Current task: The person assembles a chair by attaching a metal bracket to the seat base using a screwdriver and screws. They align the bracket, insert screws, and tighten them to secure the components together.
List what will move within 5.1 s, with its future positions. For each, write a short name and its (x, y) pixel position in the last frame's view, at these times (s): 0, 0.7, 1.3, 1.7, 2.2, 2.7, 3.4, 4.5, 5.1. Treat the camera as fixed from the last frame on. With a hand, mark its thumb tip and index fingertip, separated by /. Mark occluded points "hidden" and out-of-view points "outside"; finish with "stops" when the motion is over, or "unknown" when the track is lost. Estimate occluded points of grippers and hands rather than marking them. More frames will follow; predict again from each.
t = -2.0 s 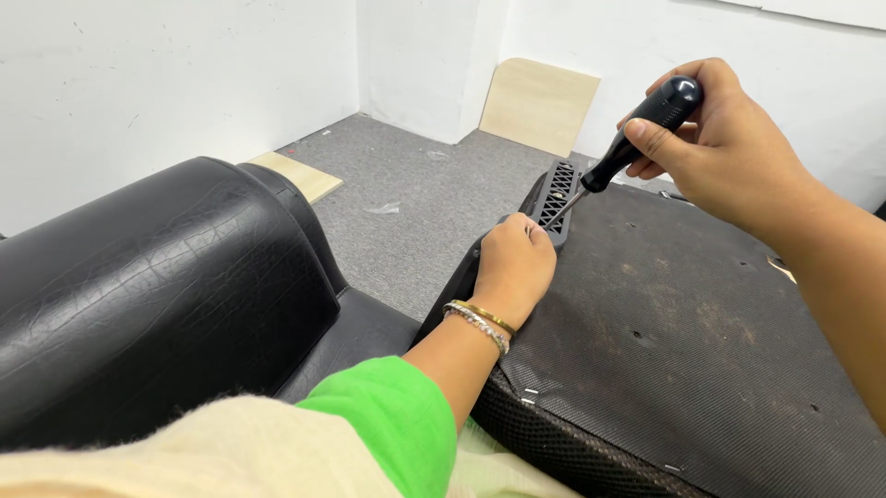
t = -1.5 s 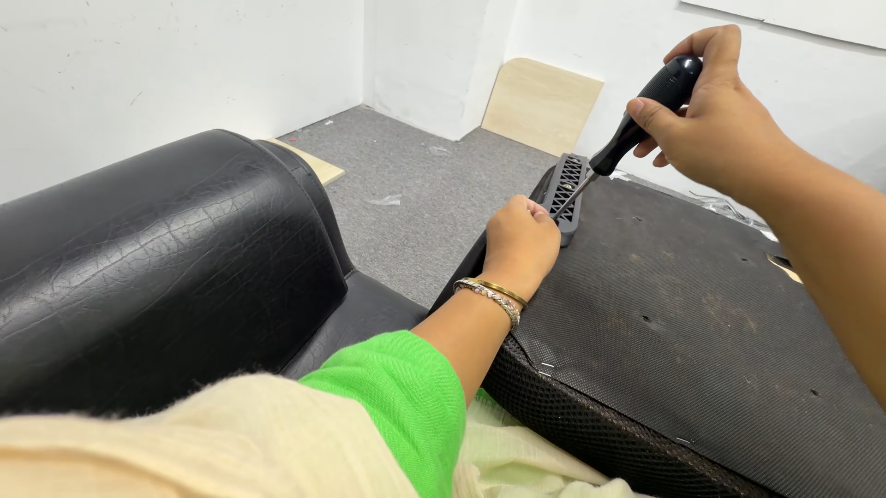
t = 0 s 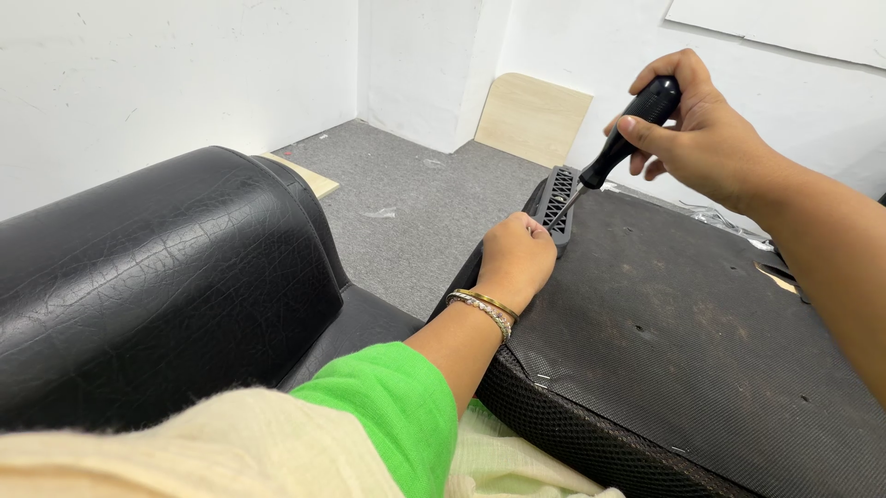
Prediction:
right hand: (621, 119)/(638, 92) (623, 104)/(630, 96) (623, 102)/(644, 73) (629, 110)/(642, 71) (625, 100)/(635, 77) (636, 98)/(657, 64) (641, 99)/(671, 65) (657, 101)/(671, 54) (640, 89)/(673, 76)

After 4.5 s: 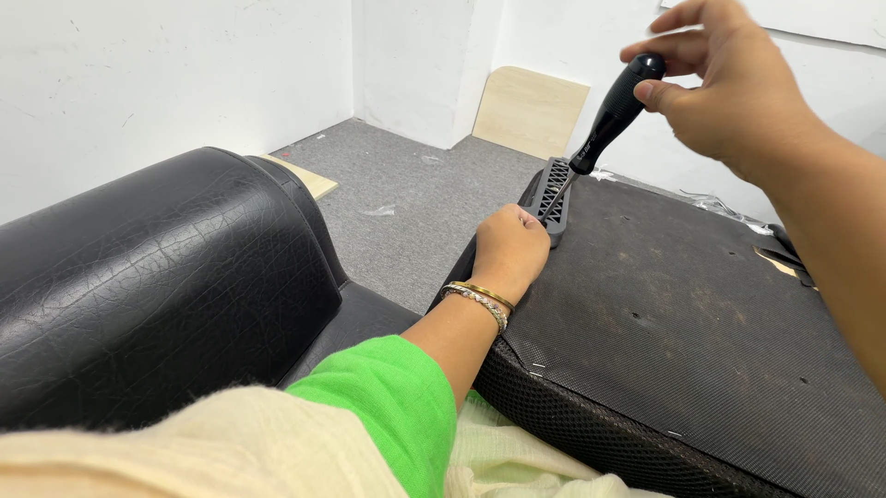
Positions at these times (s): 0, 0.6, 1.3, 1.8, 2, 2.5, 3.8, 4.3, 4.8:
right hand: (642, 91)/(654, 44) (624, 79)/(656, 65) (642, 76)/(656, 49) (631, 84)/(634, 54) (630, 82)/(639, 56) (639, 86)/(650, 51) (629, 101)/(633, 73) (624, 100)/(645, 70) (636, 100)/(636, 60)

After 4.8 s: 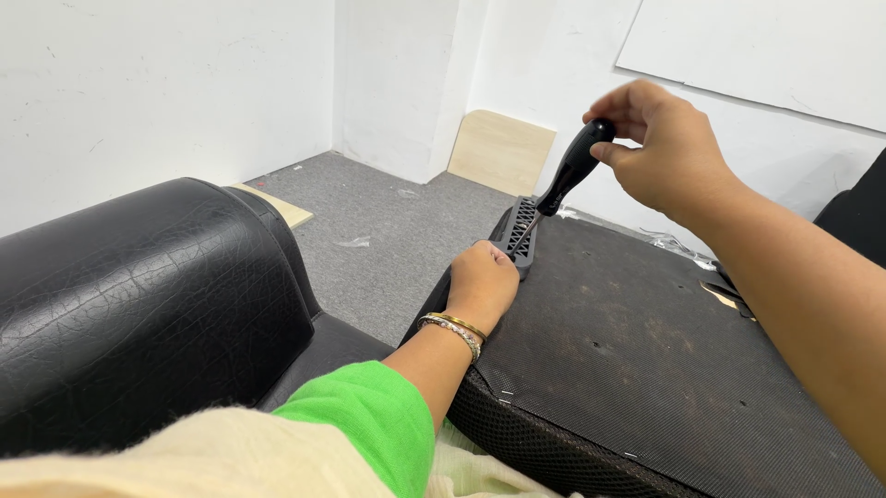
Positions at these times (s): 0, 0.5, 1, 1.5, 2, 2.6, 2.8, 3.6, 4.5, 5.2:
right hand: (592, 151)/(590, 118) (588, 146)/(597, 116) (585, 150)/(601, 126) (583, 145)/(593, 122) (592, 143)/(606, 117) (579, 144)/(595, 118) (577, 141)/(591, 123) (589, 145)/(596, 110) (586, 138)/(601, 104) (589, 143)/(587, 115)

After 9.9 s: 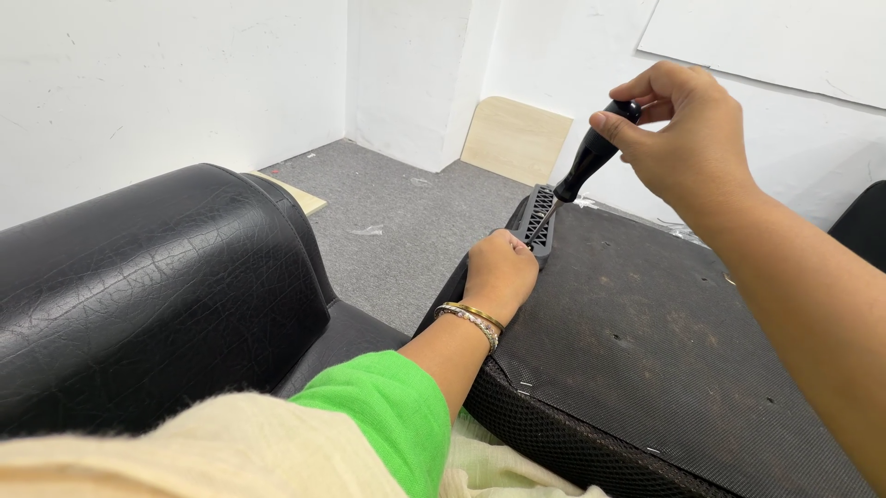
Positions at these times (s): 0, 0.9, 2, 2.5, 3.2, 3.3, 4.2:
right hand: (603, 127)/(619, 108) (623, 113)/(629, 103) (633, 118)/(642, 98) (621, 121)/(632, 103) (616, 121)/(627, 110) (614, 119)/(626, 105) (619, 123)/(628, 102)

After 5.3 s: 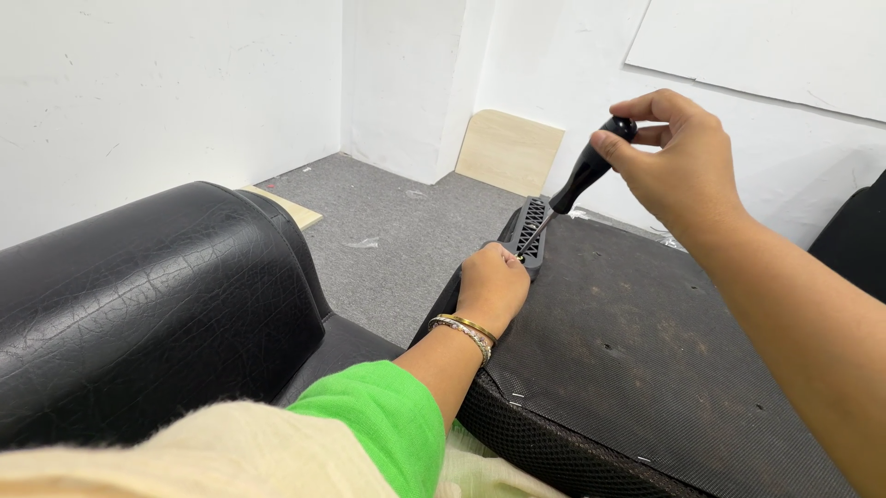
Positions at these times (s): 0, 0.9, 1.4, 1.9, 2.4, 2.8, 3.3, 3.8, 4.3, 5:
black-handled screwdriver: (579, 183) (581, 181) (585, 183) (586, 181) (624, 203) (629, 307) (622, 318) stops
right hand: (606, 144)/(619, 120) (615, 142)/(616, 120) (615, 143)/(614, 124) (615, 146)/(620, 112) (673, 175)/(695, 142) (713, 301)/(703, 300) (705, 309)/(694, 311) stops

